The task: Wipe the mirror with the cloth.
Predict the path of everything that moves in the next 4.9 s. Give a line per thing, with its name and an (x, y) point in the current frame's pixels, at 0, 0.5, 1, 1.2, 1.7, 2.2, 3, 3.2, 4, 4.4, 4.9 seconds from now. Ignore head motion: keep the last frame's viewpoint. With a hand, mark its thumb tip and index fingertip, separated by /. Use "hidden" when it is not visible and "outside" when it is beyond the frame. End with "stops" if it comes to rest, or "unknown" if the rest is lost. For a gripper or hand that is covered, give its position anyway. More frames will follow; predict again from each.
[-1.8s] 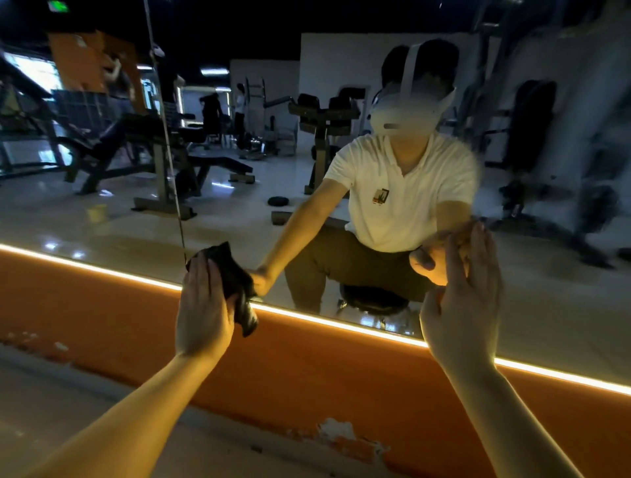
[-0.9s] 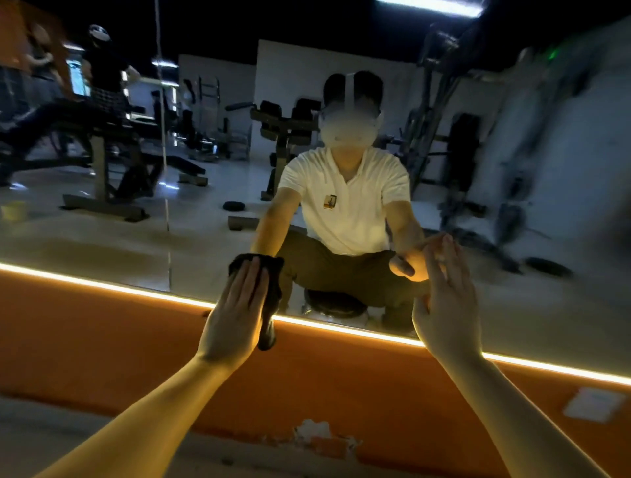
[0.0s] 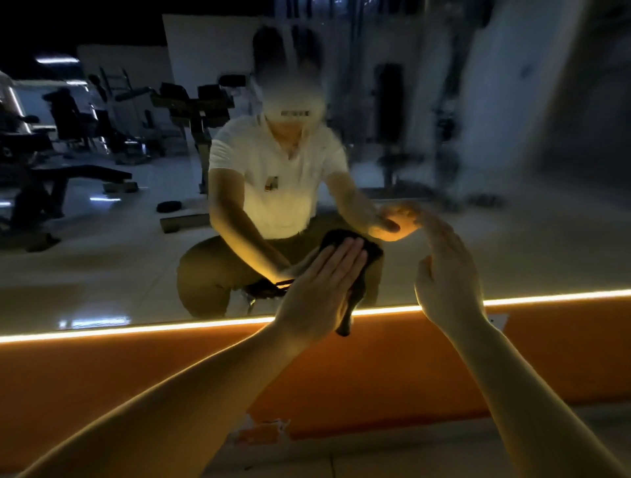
black cleaning cloth: (348, 271) (264, 239) (337, 195) (382, 211) (231, 99) (369, 133) (446, 25) outside outside outside (317, 93)
left hand: (347, 285)/(357, 245) (269, 266)/(278, 221) (358, 223)/(352, 171) (392, 245)/(400, 197) (265, 112)/(229, 40) (379, 164)/(386, 97) (458, 57)/outside (384, 30)/outside (353, 32)/outside outside (290, 39)/(319, 36)
right hand: (429, 261)/(426, 211) (405, 251)/(397, 200) (413, 252)/(396, 206) (428, 242)/(422, 195) (400, 228)/(413, 186) (425, 158)/(429, 98) (464, 50)/outside (480, 25)/(476, 2) (461, 12)/outside (377, 56)/(359, 20) (346, 54)/(338, 52)

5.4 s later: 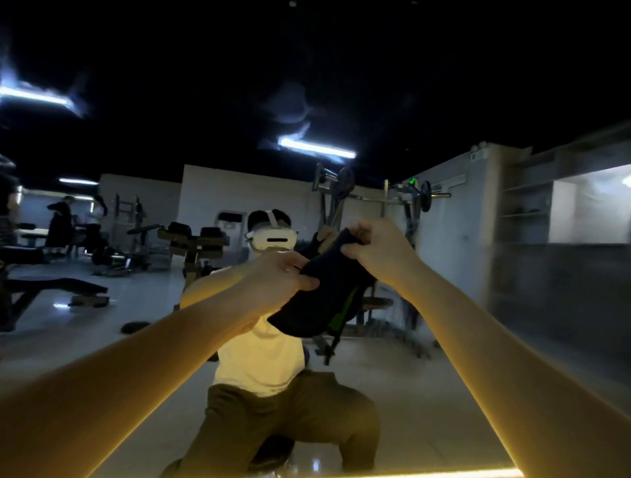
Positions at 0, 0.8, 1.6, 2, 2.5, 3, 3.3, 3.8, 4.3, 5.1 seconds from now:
black cleaning cloth: (325, 291) (365, 217) (480, 240) (356, 256) (485, 286) (354, 306) (396, 333) (421, 361) (442, 413) (431, 440)
left hand: (315, 284)/(319, 273) (306, 227)/(308, 221) (350, 239)/(332, 197) (318, 290)/(310, 251) (345, 306)/(319, 267) (317, 347)/(307, 309) (332, 372)/(316, 331) (323, 392)/(313, 345) (320, 422)/(312, 378) (304, 439)/(303, 391)
right hand: (342, 248)/(340, 242) (339, 211)/(351, 185) (462, 231)/(479, 216) (333, 271)/(338, 240) (470, 284)/(484, 264) (333, 323)/(335, 291) (379, 353)/(380, 321) (402, 362)/(421, 341) (425, 426)/(440, 395) (410, 466)/(426, 422)

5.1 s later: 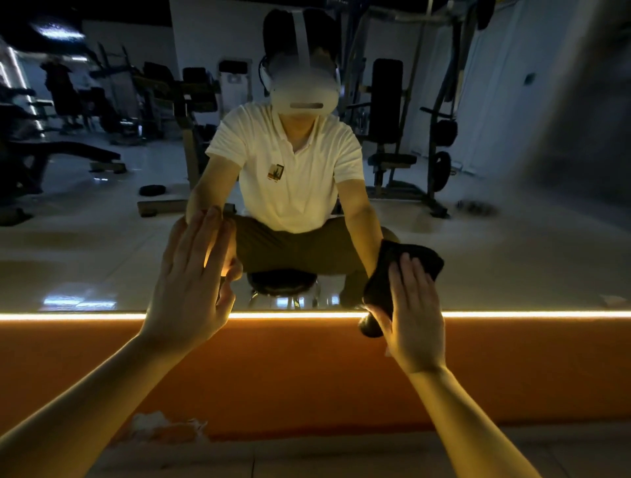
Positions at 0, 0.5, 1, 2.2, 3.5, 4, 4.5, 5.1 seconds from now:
black cleaning cloth: (400, 280) (274, 278) (304, 294) (287, 275) (398, 260) (562, 231) (468, 166) (563, 143)
left hand: (231, 273)/(223, 221) (245, 272)/(224, 220) (298, 314)/(299, 283) (279, 300)/(287, 262) (403, 282)/(388, 236) (550, 257)/(567, 212) (489, 180)/(466, 131) (551, 185)/(581, 117)
right hand: (372, 304)/(397, 262) (271, 309)/(258, 273) (317, 300)/(305, 269) (474, 264)/(494, 216) (593, 241)/(622, 198) outside/(630, 193) outside outside

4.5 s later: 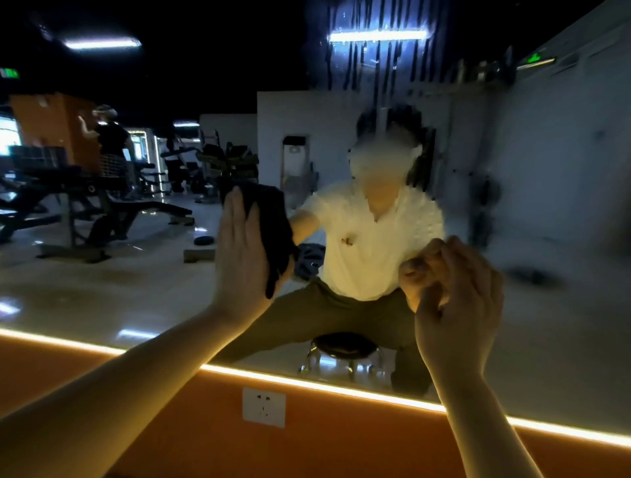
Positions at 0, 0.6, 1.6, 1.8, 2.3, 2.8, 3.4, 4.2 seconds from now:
black cleaning cloth: (260, 232) (343, 213) (406, 157) (313, 73) (390, 32) outside (346, 1) (374, 106)
left hand: (289, 245)/(254, 202) (347, 252)/(348, 190) (421, 189)/(429, 132) (334, 104)/(320, 41) (433, 36)/outside outside (363, 32)/outside (393, 146)/(391, 87)
right hand: (439, 284)/(447, 246) (443, 272)/(440, 248) (472, 161)/(464, 148) (458, 110)/(469, 68) (472, 105)/(473, 62) (460, 41)/outside (456, 44)/(468, 6) (400, 110)/(404, 52)

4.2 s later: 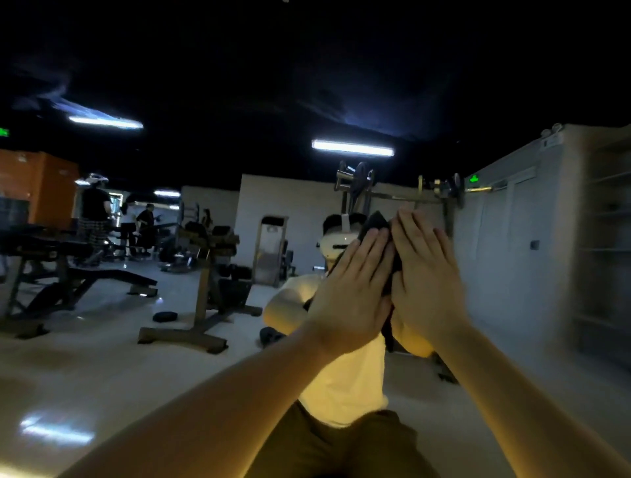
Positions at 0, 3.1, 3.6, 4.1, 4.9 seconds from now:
black cleaning cloth: (376, 254) hidden (520, 394) (477, 302) (450, 227)

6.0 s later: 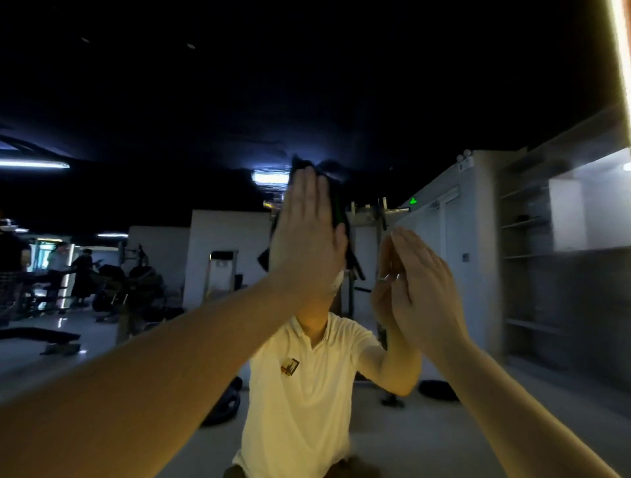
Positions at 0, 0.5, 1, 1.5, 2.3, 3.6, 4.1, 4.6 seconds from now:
black cleaning cloth: (314, 212) (265, 210) (400, 236) (336, 238) (339, 332) outside outside outside
left hand: (339, 214)/(313, 173) (285, 219)/(261, 177) (426, 246)/(411, 198) (339, 252)/(330, 207) (343, 351)/(326, 298) outside outside outside
right hand: (397, 274)/(391, 237) (425, 274)/(426, 238) (446, 265)/(436, 238) (352, 261)/(352, 222) (451, 346)/(440, 310) outside/(481, 470) outside outside

